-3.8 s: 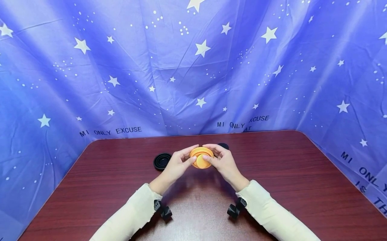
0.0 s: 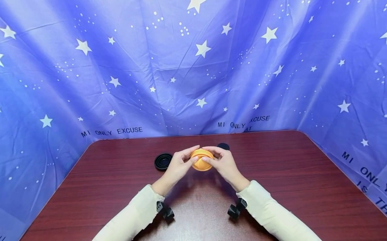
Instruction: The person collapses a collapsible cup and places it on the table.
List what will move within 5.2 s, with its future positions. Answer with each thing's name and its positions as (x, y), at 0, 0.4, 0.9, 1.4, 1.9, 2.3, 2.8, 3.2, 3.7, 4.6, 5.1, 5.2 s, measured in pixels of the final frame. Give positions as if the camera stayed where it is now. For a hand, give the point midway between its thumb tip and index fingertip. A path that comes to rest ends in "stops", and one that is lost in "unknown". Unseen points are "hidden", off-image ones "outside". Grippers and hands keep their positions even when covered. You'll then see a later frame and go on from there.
orange collapsible cup: (202, 159) (202, 158) (204, 155) (203, 156) (203, 157) (203, 158) (202, 158) (203, 157) (196, 155) (198, 157) (196, 157) (195, 155)
left hand: (202, 153) (202, 151) (203, 150) (202, 152) (203, 153) (200, 153) (199, 153) (200, 153) (194, 150) (196, 155) stops
right hand: (205, 154) (207, 152) (210, 149) (209, 150) (208, 150) (206, 155) (205, 157) (205, 158) (205, 151) (202, 157) (202, 156) (204, 154)

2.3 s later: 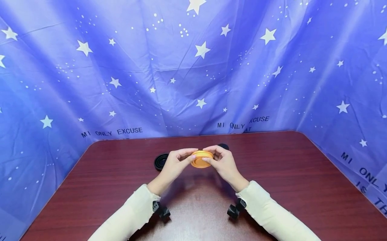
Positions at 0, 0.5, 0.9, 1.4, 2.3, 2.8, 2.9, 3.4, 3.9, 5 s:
orange collapsible cup: (202, 159) (202, 159) (203, 157) (195, 155) (197, 157) (194, 157) (194, 155) (193, 155) (195, 156) (195, 160)
left hand: (199, 153) (199, 153) (200, 153) (194, 151) (195, 155) (196, 156) (195, 155) (194, 156) (196, 156) (195, 161)
right hand: (206, 155) (204, 157) (204, 158) (204, 152) (201, 158) (201, 156) (204, 154) (222, 140) (227, 145) (224, 149)

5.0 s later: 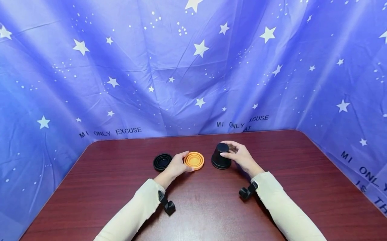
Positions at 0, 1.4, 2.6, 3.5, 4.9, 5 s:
black collapsible cup: (221, 156) (195, 159) (192, 165) stops
left hand: (194, 161) (190, 153) (189, 157) (193, 155) stops
right hand: (224, 149) (201, 154) (199, 158) (203, 153) (201, 157) (201, 157)

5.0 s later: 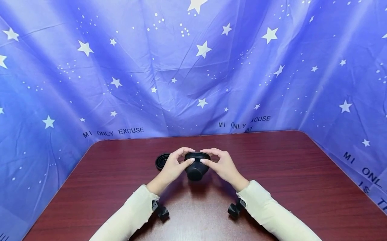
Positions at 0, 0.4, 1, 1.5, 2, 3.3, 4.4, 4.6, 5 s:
black collapsible cup: (197, 165) (200, 160) (199, 158) (199, 160) (202, 163) (204, 160) (200, 161) (199, 162) (199, 165)
right hand: (203, 157) (207, 152) (208, 151) (207, 152) (207, 153) (209, 150) (208, 151) (206, 153) (203, 156)

